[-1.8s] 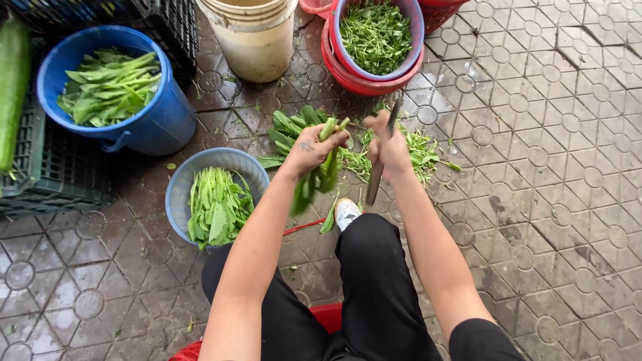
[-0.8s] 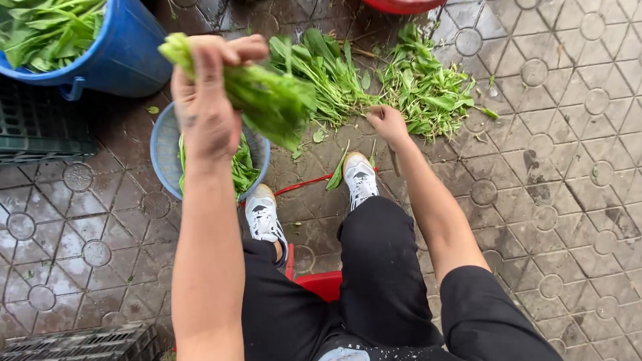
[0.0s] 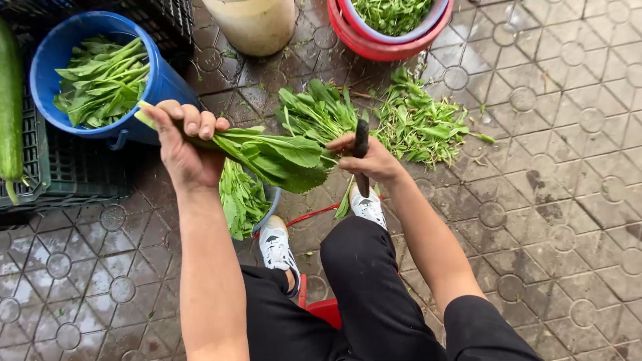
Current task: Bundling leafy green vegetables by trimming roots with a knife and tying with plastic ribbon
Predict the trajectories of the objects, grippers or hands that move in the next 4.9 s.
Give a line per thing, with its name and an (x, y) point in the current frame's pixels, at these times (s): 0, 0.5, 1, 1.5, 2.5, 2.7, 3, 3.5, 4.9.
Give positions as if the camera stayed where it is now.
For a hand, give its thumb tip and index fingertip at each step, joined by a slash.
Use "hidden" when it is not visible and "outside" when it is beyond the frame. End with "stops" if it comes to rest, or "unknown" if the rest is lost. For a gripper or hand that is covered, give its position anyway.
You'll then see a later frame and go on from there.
knife with wooden handle: (361, 157) (369, 166) (386, 140) (372, 158) (364, 153) (351, 135) (358, 122) (363, 141) (370, 146)
small bunch of leafy greens: (246, 148) (245, 153) (215, 165) (309, 152) (220, 134) (214, 137) (231, 142) (222, 153) (294, 161)
left hand: (145, 114)/(177, 115) (139, 116)/(173, 117) (274, 129)/(269, 128) (333, 140)/(324, 155) (186, 102)/(199, 105) (188, 105)/(194, 112) (236, 110)/(248, 112) (227, 128)/(243, 133) (323, 126)/(324, 127)
right hand: (338, 166)/(326, 142) (343, 150)/(334, 141) (350, 119)/(351, 122) (354, 118)/(340, 109) (360, 152)/(361, 155) (348, 139)/(354, 138) (348, 119)/(351, 122) (356, 144)/(358, 136) (358, 100)/(342, 100)

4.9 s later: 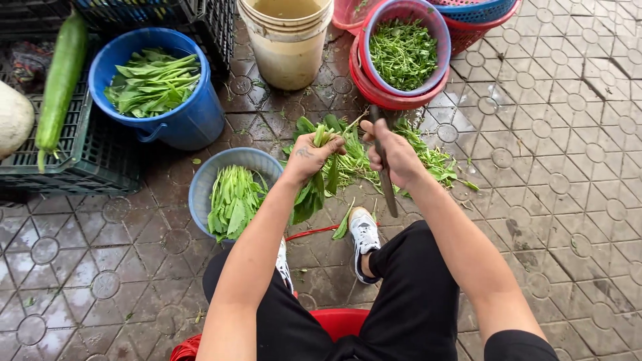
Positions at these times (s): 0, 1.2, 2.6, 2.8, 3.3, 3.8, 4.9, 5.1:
knife with wooden handle: (383, 162) (366, 174) (393, 142) (384, 165) (358, 185) (369, 160) (379, 147) (410, 164)
small bunch of leafy greens: (316, 168) (334, 180) (281, 153) (248, 142) (236, 142) (276, 151) (272, 165) (314, 167)
left hand: (346, 141)/(346, 144) (333, 132)/(332, 134) (261, 112)/(272, 108) (216, 112)/(233, 108) (215, 122)/(226, 128) (296, 131)/(302, 134) (320, 152)/(321, 144) (351, 155)/(349, 157)
right hand: (380, 122)/(363, 124) (336, 152)/(335, 142) (359, 144)/(362, 122) (365, 163)/(364, 160) (340, 182)/(338, 182) (359, 167)/(361, 163) (358, 145)/(357, 143) (387, 145)/(383, 142)

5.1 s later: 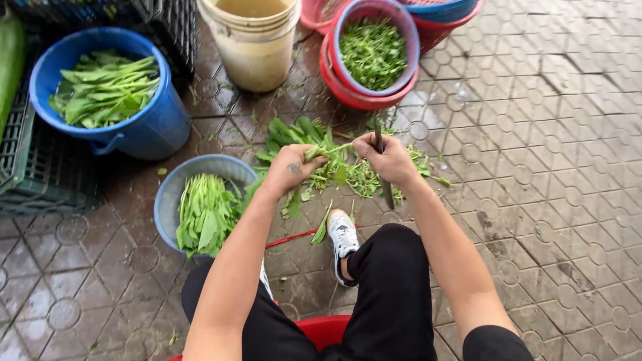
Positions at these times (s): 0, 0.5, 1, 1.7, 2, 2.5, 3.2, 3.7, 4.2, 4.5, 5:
knife with wooden handle: (383, 165) (380, 185) (361, 172) (352, 171) (363, 202) (328, 172) (385, 170) (372, 180) (373, 182) (374, 185) (389, 146)
small bunch of leafy greens: (286, 172) (311, 184) (326, 184) (297, 163) (218, 131) (200, 141) (290, 173) (306, 168) (303, 173) (269, 171) (270, 176)
left hand: (323, 159)/(322, 161) (350, 168)/(346, 178) (331, 135)/(331, 138) (287, 130)/(297, 140) (198, 107)/(213, 118) (197, 119)/(198, 122) (334, 159)/(326, 163) (333, 161)/(330, 163) (336, 168)/(334, 165) (326, 161)/(319, 160) (315, 161)/(311, 159)
right hand: (360, 147)/(355, 144) (373, 138)/(365, 136) (327, 160)/(332, 144) (330, 150)/(327, 143) (338, 177)/(338, 175) (323, 173)/(326, 175) (357, 139)/(357, 147) (353, 150)/(347, 130) (364, 135)/(360, 130) (348, 143)/(359, 130) (374, 150)/(388, 134)

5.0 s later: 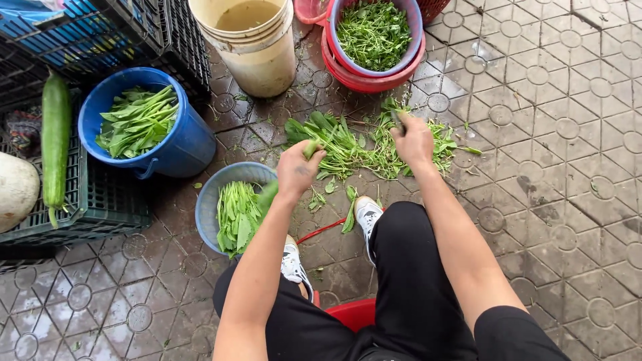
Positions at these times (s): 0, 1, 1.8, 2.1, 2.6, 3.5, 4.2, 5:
knife with wooden handle: (400, 126) (331, 150) (359, 183) (361, 175) (389, 143) (396, 161) (363, 130) (430, 171)
small bunch of leafy greens: (286, 175) (313, 174) (210, 163) (223, 167) (270, 164) (319, 167) (315, 176) (303, 172)
left hand: (326, 154)/(322, 153) (301, 135)/(310, 129) (186, 145)/(195, 154) (219, 147)/(220, 145) (310, 141)/(309, 139) (346, 138)/(344, 151) (338, 149)/(335, 159) (291, 136)/(299, 138)
right hand: (385, 133)/(397, 114) (301, 150)/(302, 144) (350, 175)/(353, 171) (344, 163)/(347, 163) (353, 111)/(356, 112) (349, 122)/(347, 121) (328, 142)/(327, 141) (387, 134)/(396, 134)

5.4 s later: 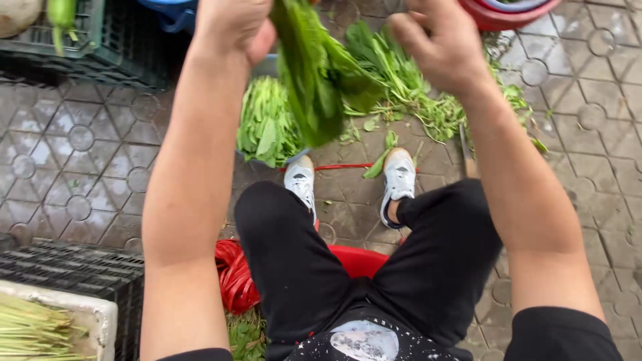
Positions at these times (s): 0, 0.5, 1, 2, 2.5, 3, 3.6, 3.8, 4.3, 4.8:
small bunch of leafy greens: (313, 65) (302, 139) (305, 131) hidden hidden hidden hidden hidden hidden hidden
large bundle of trimmed leafy greens: (268, 122) (268, 122) (268, 122) (275, 121) (272, 104) (267, 71) (351, 191) (350, 184) stops
left hand: outside (290, 89)/(296, 105) (258, 74)/(250, 78) (274, 97)/(252, 109) (276, 85)/(255, 91) (270, 60)/(242, 38) (358, 170)/(332, 164) (354, 168)/(330, 164) (373, 161)/(328, 162) (367, 172)/(326, 161)
right hand: (388, 31)/outside (286, 138)/(296, 109) (296, 114)/(307, 106) (283, 92)/(292, 97) (277, 92)/(289, 83) (274, 75)/(290, 50) (357, 178)/(367, 162) (355, 176)/(365, 161) (372, 166)/(364, 164) (378, 161)/(381, 167)

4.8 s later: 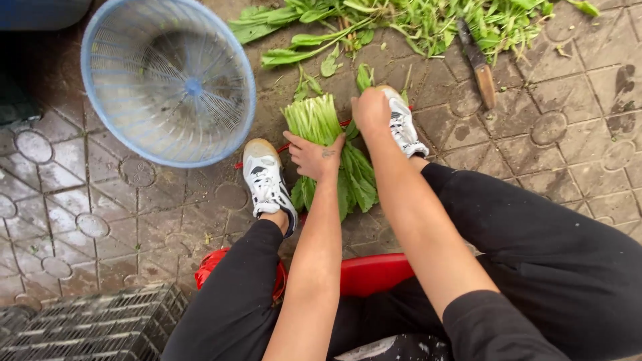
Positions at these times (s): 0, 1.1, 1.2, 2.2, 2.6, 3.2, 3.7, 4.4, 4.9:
left hand: (343, 135)/(285, 135) (344, 137)/(287, 137) (345, 137)/(287, 137) (339, 131)/(295, 143) (339, 132)/(293, 145) (337, 130)/(291, 142) (334, 135)/(295, 142) (328, 165)/(296, 147) (289, 152)/(282, 150)
right hand: (356, 100)/(362, 105) (341, 128)/(343, 118) (342, 128)/(343, 122) (344, 134)/(336, 129) (345, 130)/(340, 127) (354, 122)/(356, 122) (334, 144)/(338, 137) (308, 149)/(323, 142) (313, 145)/(328, 139)

